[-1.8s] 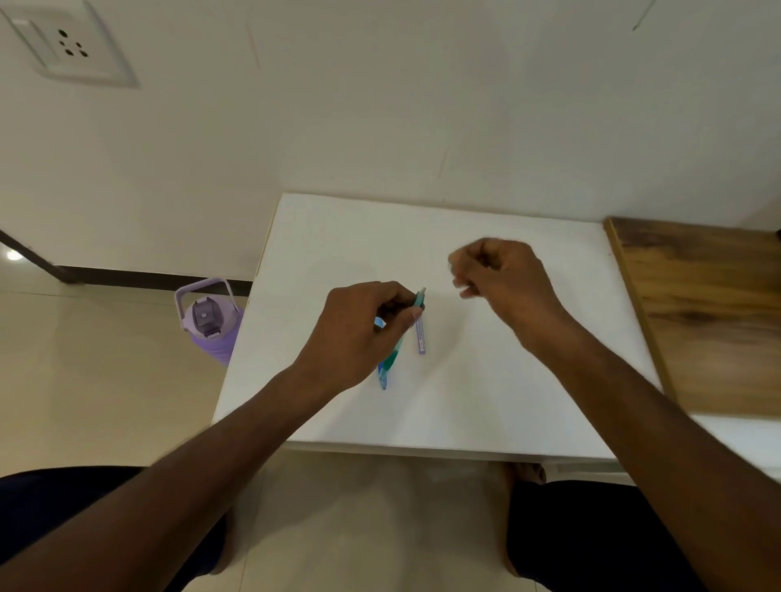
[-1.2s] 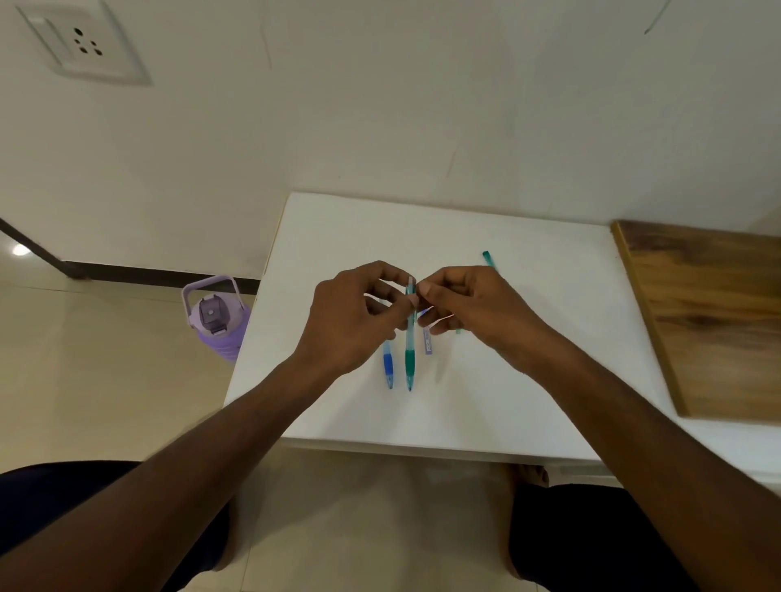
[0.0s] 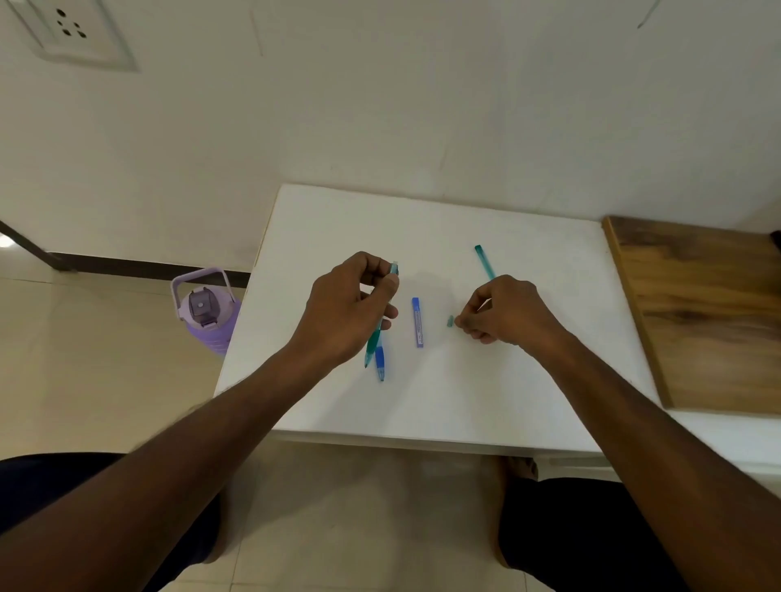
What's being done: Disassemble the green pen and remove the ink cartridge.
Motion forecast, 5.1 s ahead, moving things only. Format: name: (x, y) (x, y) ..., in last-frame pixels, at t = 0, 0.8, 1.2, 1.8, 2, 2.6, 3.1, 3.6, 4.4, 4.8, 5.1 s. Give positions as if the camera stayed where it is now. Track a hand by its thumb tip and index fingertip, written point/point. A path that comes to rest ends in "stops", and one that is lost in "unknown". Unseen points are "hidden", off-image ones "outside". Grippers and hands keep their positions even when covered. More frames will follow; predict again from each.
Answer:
green pen: (382, 317) (304, 234) (355, 265) (436, 258) (421, 267) (406, 283) (373, 280) (364, 282) (346, 346) (346, 384) (346, 384)
green translucent refill case: (486, 265) (474, 264) (429, 302) (425, 297) (420, 305) (414, 319) (410, 308) (414, 313) (423, 295) (415, 303) (388, 311)
dark green case cap: (478, 249) (470, 252) (427, 269) (431, 268) (424, 274) (431, 287) (459, 351) stops
left hand: (392, 271)/(392, 274) (382, 253)/(384, 262) (420, 273)/(418, 273) (423, 269)/(427, 266) (419, 271)/(420, 277) (433, 292)/(424, 292) (410, 272)/(410, 266) (413, 276)/(404, 272) (358, 312)/(339, 309) (365, 306)/(334, 303) (302, 231)/(392, 243)
right hand: (457, 321)/(468, 319) (483, 264)/(479, 272) (430, 284)/(421, 290) (425, 282)/(429, 285) (422, 294)/(423, 286) (441, 282)/(435, 292) (469, 349)/(468, 349) (427, 295)/(422, 290) (419, 284)/(427, 274) (412, 293)/(417, 282) (382, 309)/(392, 302)

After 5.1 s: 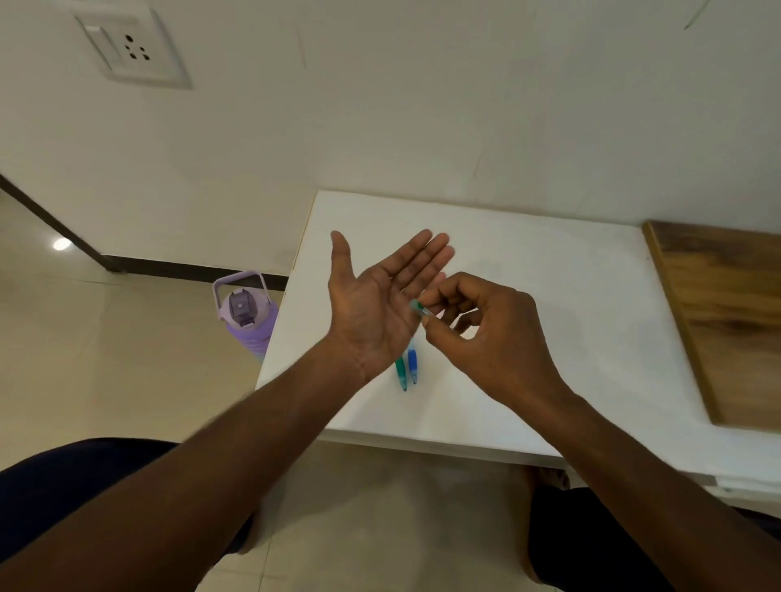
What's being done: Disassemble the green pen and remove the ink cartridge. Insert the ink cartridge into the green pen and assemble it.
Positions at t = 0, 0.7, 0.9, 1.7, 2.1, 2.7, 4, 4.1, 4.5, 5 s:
green pen: (399, 364) (399, 364) (399, 364) (399, 364) (399, 364) (399, 364) (399, 364) (399, 364) (399, 364) (424, 305)
green translucent refill case: (430, 314) (448, 310) (449, 311) (454, 316) (470, 295) (482, 292) (463, 376) stops
thin pencil lead: hidden hidden hidden hidden (428, 277) (443, 274) (428, 319) (431, 318) (450, 309) (465, 273)
left hand: (344, 236)/(429, 248) (347, 246)/(447, 237) (351, 247)/(449, 238) (357, 245)/(451, 239) (398, 264)/(417, 271) (429, 259)/(431, 260) (431, 290)/(421, 299) (419, 271)/(402, 287) (401, 331)/(360, 328) (431, 306)/(425, 295)
right hand: (420, 312)/(430, 305) (425, 316)/(432, 297) (426, 316)/(433, 297) (431, 315)/(437, 298) (454, 293)/(457, 279) (467, 285)/(470, 273) (423, 316)/(434, 306) (428, 312)/(436, 300) (454, 300)/(455, 294) (481, 258)/(481, 260)

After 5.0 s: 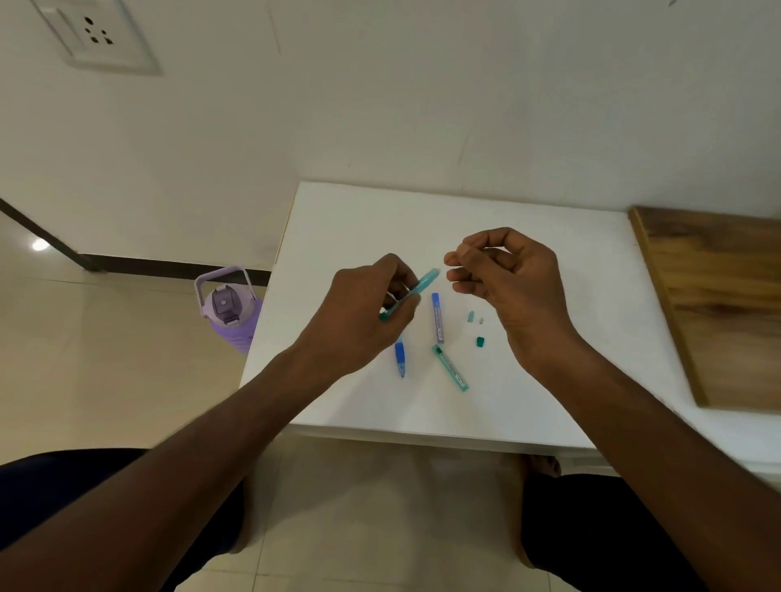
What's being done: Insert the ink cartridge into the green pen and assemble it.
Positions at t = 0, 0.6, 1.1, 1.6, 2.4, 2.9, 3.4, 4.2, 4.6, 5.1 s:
green pen: (405, 297) (410, 298) (409, 301) (410, 298) (425, 288) (420, 295) (419, 287) (431, 295) (431, 295) (422, 294)
tiny white eraser plug: (481, 321) (481, 321) (481, 321) (481, 321) (481, 321) (481, 319) (481, 319) (453, 259) (456, 265) (457, 265)
left hand: (416, 297)/(410, 287) (423, 296)/(415, 283) (423, 295)/(414, 283) (426, 294)/(416, 277) (431, 288)/(420, 269) (428, 285)/(418, 246) (429, 284)/(420, 235) (438, 296)/(438, 256) (435, 294)/(441, 259) (431, 288)/(440, 254)
right hand: (466, 247)/(465, 249) (466, 251)/(465, 251) (464, 253)/(464, 251) (451, 263)/(449, 259) (481, 253)/(479, 242) (478, 312)/(485, 316) (481, 315)/(495, 317) (461, 252)/(455, 261) (464, 261)/(459, 271) (461, 260)/(455, 273)

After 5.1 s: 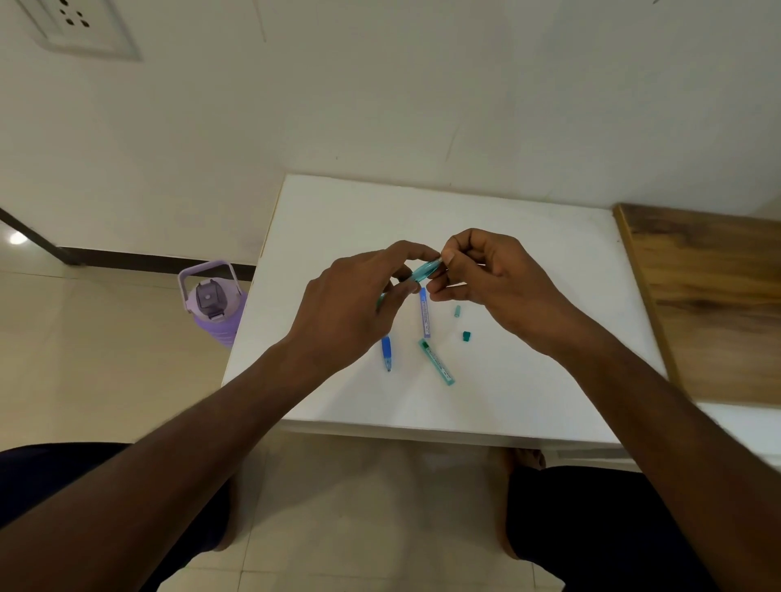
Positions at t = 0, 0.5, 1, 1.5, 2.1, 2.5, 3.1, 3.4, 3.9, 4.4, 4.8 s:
green pen: (403, 284) (391, 292) (441, 264) (439, 258) (417, 259) (426, 268) (406, 279) (402, 285) (406, 301) (365, 332) (339, 372)
small translucent teal pen cap: (458, 311) (458, 311) (458, 311) (456, 310) (437, 241) (441, 244) (438, 250) (437, 254) (429, 253) (351, 278) (352, 286)
tiny white eraser plug: (443, 259) (439, 265) (438, 241) (434, 241) (433, 246) hidden hidden hidden hidden hidden hidden
left hand: (417, 282)/(426, 247) (417, 284)/(424, 254) (422, 275)/(423, 240) (422, 275)/(418, 226) (419, 281)/(419, 248) (422, 281)/(420, 250) (420, 280)/(420, 259) (418, 283)/(421, 264) (425, 282)/(423, 267) (369, 302)/(344, 294) (369, 304)/(339, 293)
right hand: (447, 254)/(441, 267) (447, 264)/(441, 267) (453, 256)/(457, 253) (443, 304)/(462, 303) (448, 235)/(444, 228) (451, 238)/(451, 230) (446, 246)/(443, 236) (445, 253)/(441, 243) (436, 249)/(433, 236) (452, 333)/(469, 324) (454, 336)/(453, 340)

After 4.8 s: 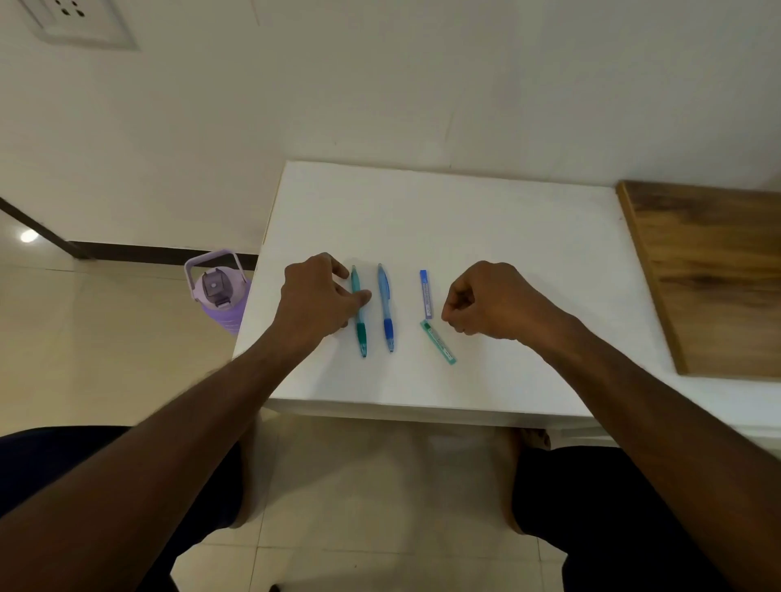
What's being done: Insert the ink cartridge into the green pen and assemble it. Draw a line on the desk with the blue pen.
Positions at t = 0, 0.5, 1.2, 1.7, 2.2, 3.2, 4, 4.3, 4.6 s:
blue pen: (386, 308) (386, 308) (386, 308) (386, 308) (386, 308) (386, 308) (378, 307) (371, 290) (265, 169)
green translucent refill case: (438, 342) (441, 339) (411, 283) (415, 290) (414, 289) (461, 298) (517, 269) stops
left hand: (372, 287)/(342, 277) (376, 267)/(350, 258) (411, 263)/(406, 269) (421, 276)/(418, 276) (420, 277)/(418, 275) (388, 251)/(384, 251) (361, 233)/(365, 233) (371, 224)/(369, 213) (313, 192)/(352, 217)
right hand: (455, 317)/(455, 321) (422, 336)/(442, 323) (423, 274)/(429, 274) (432, 251)/(432, 246) (430, 259)/(429, 248) (457, 275)/(454, 270) (368, 288)/(390, 273) (373, 256)/(377, 255) (356, 286)/(377, 255)

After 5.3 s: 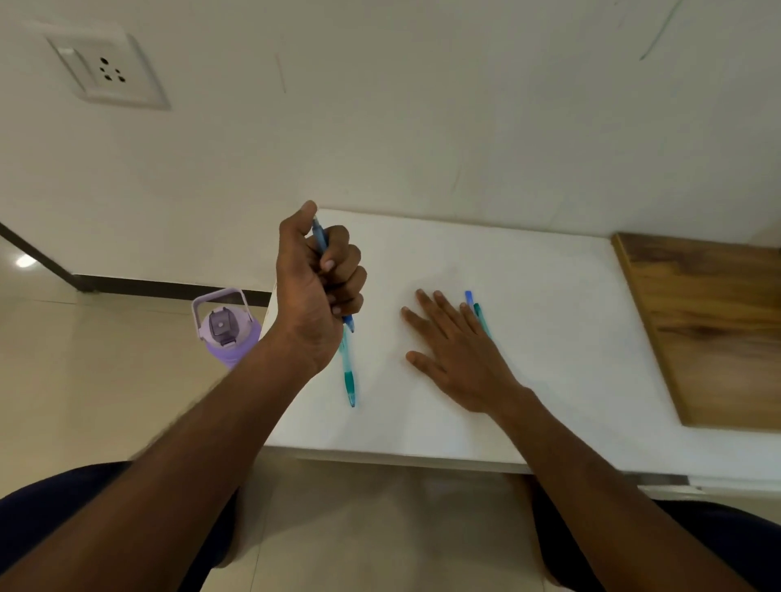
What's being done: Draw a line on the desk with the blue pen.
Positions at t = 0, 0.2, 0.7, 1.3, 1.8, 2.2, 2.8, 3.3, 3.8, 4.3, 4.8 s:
blue pen: (333, 275) (337, 292) (422, 280) (399, 292) (388, 302) (383, 312) (385, 315) (387, 319) (393, 321) (387, 312) (385, 309)
blue translucent refill case: (472, 306) (480, 306) (498, 304) stops
left hand: (317, 211)/(323, 270) (317, 216)/(320, 277) (386, 208)/(385, 265) (345, 197)/(353, 268) (348, 198)/(352, 268) (353, 204)/(357, 267) (353, 204)/(354, 268) (347, 206)/(356, 269) (356, 209)/(364, 274) (352, 201)/(363, 269) (366, 206)/(368, 274)
right hand: (410, 351)/(409, 307) (449, 326)/(458, 285) (396, 345)/(416, 296) stops

